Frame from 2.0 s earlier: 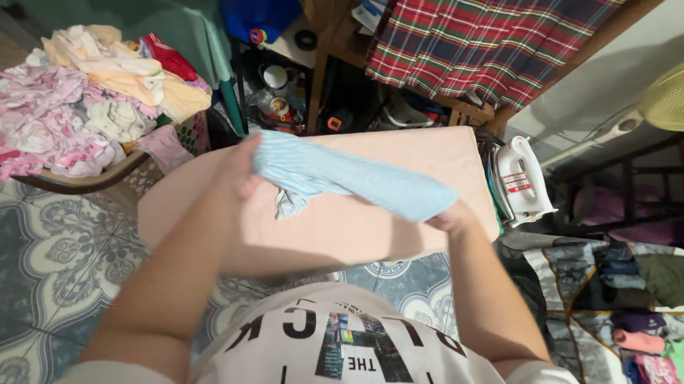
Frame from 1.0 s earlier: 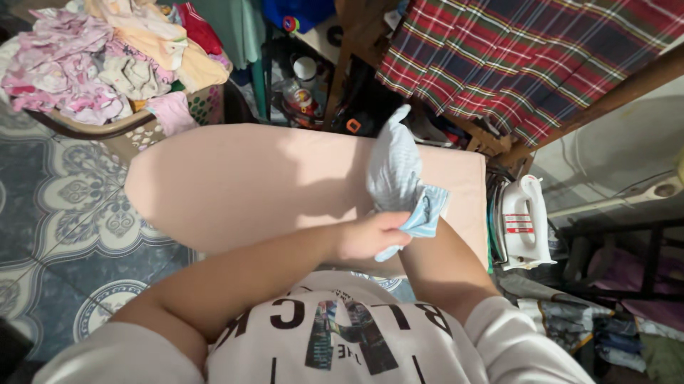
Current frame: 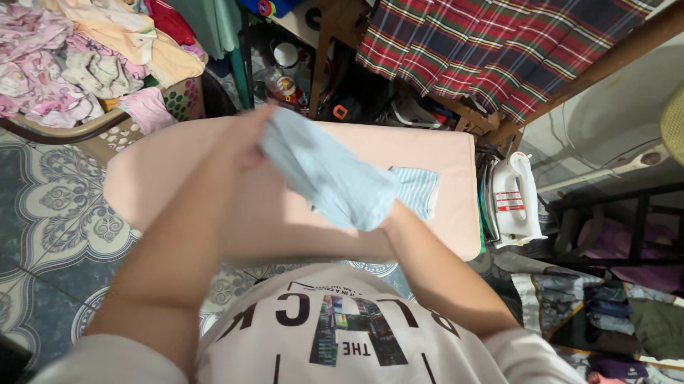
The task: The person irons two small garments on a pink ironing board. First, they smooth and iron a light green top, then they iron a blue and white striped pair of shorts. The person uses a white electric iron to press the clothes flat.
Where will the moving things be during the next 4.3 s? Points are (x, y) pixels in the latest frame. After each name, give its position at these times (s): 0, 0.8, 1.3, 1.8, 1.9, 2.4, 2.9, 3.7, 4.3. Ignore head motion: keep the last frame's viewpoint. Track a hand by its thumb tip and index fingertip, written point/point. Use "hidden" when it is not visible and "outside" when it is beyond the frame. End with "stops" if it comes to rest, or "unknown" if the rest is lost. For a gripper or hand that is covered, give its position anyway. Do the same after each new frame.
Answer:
blue and white striped shorts: (337, 179) (313, 179) (346, 131) (320, 151) (325, 143) (335, 154) (351, 103) (312, 173) (311, 182)
left hand: (271, 105)/(283, 115) (286, 189)/(271, 176) (255, 118)/(262, 120) (256, 144)/(247, 142) (225, 112)/(226, 115) (260, 141)/(266, 142) (230, 68)/(240, 72) (237, 163)/(230, 163) (246, 173)/(238, 170)
right hand: (333, 182)/(320, 172) (381, 195)/(388, 190) (455, 143)/(449, 140) (402, 182)/(401, 181) (453, 158)/(445, 162) (443, 162)/(437, 164) (504, 122)/(497, 117) (420, 196)/(418, 190) (413, 197)/(410, 199)

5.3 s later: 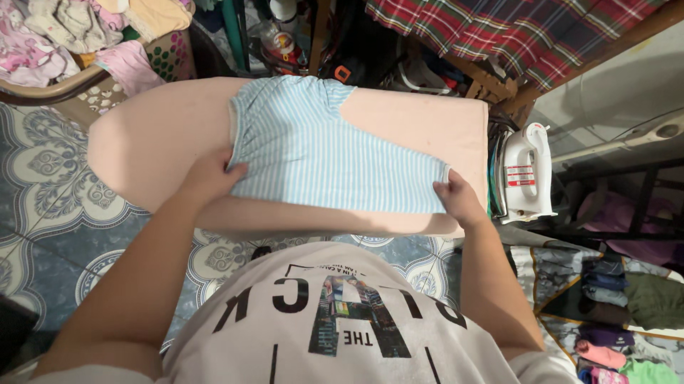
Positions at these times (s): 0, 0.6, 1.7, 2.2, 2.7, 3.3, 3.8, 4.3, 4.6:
blue and white striped shorts: (315, 153) (311, 147) (309, 138) (320, 148) (318, 149) (299, 151) (297, 151) (281, 148) (279, 150)
white electric iron: (524, 174) (524, 174) (524, 174) (524, 174) (524, 174) (529, 171) (534, 186) (324, 185) (327, 177)
left hand: (244, 167)/(235, 164) (232, 129)/(227, 132) (324, 166)/(329, 139) (247, 149)/(228, 141) (240, 158)/(224, 154) (359, 181)/(358, 153) (289, 170)/(280, 152) (212, 141)/(202, 146) (200, 138)/(202, 141)
right hand: (435, 185)/(434, 175) (437, 152)/(447, 155) (349, 188)/(353, 159) (409, 183)/(405, 167) (366, 183)/(375, 152) (527, 162)/(548, 153) (521, 168)/(536, 162) (363, 158)/(371, 156) (371, 151)/(384, 151)

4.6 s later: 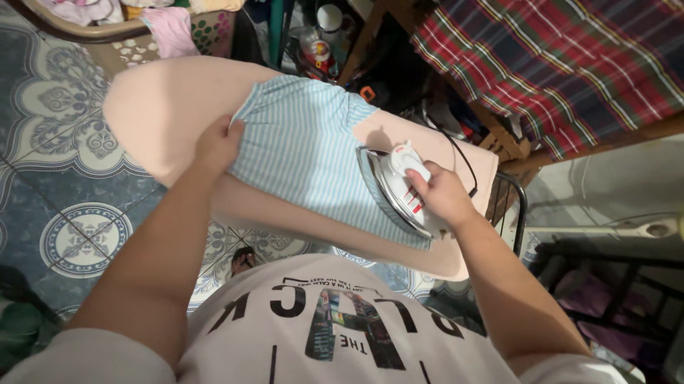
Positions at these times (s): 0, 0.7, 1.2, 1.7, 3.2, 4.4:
blue and white striped shorts: (310, 151) (306, 146) (309, 144) (320, 147) (293, 138) (298, 142)
white electric iron: (404, 189) (377, 174) (406, 192) (473, 215) (374, 196) (418, 208)
left hand: (239, 122)/(237, 125) (243, 124)/(240, 127) (245, 125)/(241, 128) (237, 117)/(226, 114) (215, 126)/(216, 123) (222, 124)/(219, 123)
right hand: (408, 173)/(417, 176) (384, 168)/(395, 167) (413, 183)/(426, 180) (483, 202)/(487, 207) (386, 202)/(396, 191) (429, 211)/(442, 205)

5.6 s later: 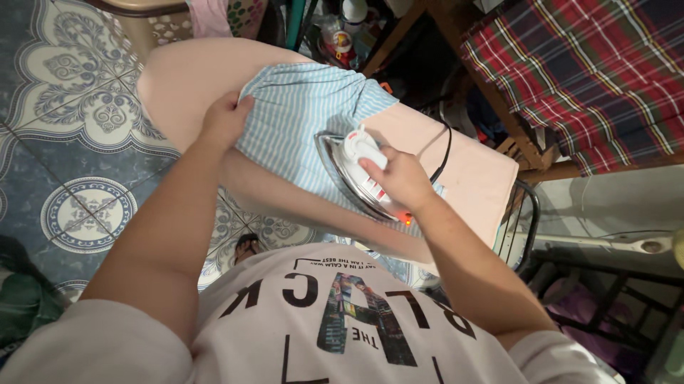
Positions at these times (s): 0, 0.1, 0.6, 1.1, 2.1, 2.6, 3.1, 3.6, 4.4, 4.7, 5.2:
blue and white striped shorts: (307, 128) (309, 128) (306, 126) (309, 124) (321, 109) (324, 113) (304, 132) (301, 121) (297, 126) (305, 137) (309, 138)
white electric iron: (360, 173) (359, 178) (363, 181) (331, 176) (300, 158) (297, 158) (389, 190) (329, 165) (349, 165) (405, 189) (398, 185)
left hand: (250, 100)/(249, 108) (251, 101)/(250, 107) (243, 116)/(240, 111) (245, 111)/(240, 109) (236, 124)/(233, 131) (224, 111)/(224, 121) (246, 105)/(239, 114) (241, 104)/(235, 107) (243, 103)/(237, 102) (247, 103)/(237, 106) (241, 101)/(235, 101)
right hand: (362, 167)/(376, 162) (358, 177)/(371, 169) (363, 180)/(375, 173) (329, 175)/(344, 167) (298, 157)/(313, 148) (294, 150)/(313, 147) (388, 186)/(402, 176) (326, 161)/(345, 152) (344, 157)/(363, 148) (408, 186)/(421, 174) (403, 178)/(416, 171)

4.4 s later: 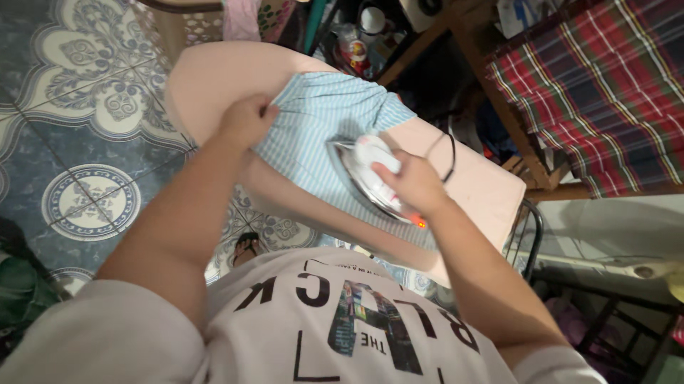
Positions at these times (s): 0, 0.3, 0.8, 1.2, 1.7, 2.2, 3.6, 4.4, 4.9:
blue and white striped shorts: (326, 133) (332, 144) (336, 146) (334, 145) (352, 160) (343, 171) (349, 160) (344, 153) (341, 142)
white electric iron: (376, 176) (426, 203) (421, 199) (435, 205) (500, 249) (432, 205) (472, 231) (405, 178) (377, 165)
left hand: (277, 108)/(271, 106) (282, 108)/(270, 109) (277, 105)/(270, 105) (276, 107)/(268, 106) (301, 107)/(293, 90) (361, 150)/(359, 142) (301, 114)/(289, 105) (294, 112)/(289, 111) (293, 111)/(286, 110)
right hand: (374, 168)/(390, 161) (431, 201)/(442, 191) (427, 193)/(438, 187) (438, 199)/(451, 194) (509, 237)/(515, 236) (433, 200)/(444, 197) (476, 225)/(489, 218) (407, 176)/(417, 170) (377, 163)/(389, 154)

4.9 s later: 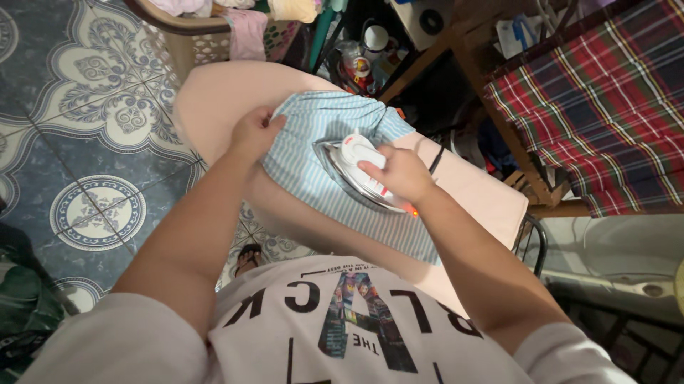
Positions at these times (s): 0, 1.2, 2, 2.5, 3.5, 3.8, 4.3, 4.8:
blue and white striped shorts: (331, 149) (339, 147) (326, 141) (342, 133) (338, 136) (332, 142) (341, 139) (330, 152)
white electric iron: (363, 170) (328, 146) (361, 184) (318, 156) (317, 175) (343, 198) (317, 183) (404, 205)
left hand: (284, 120)/(278, 119) (271, 126)/(267, 131) (272, 121)/(268, 123) (258, 117)/(251, 119) (268, 122)/(262, 124) (269, 123)/(263, 125) (272, 123)/(264, 123) (277, 124)/(265, 131)
right hand: (362, 167)/(375, 159) (323, 140)/(342, 139) (358, 179)/(371, 173) (309, 145)/(329, 146) (310, 169)/(328, 164) (341, 196)/(357, 190) (313, 179)/(332, 177) (401, 199)/(413, 196)

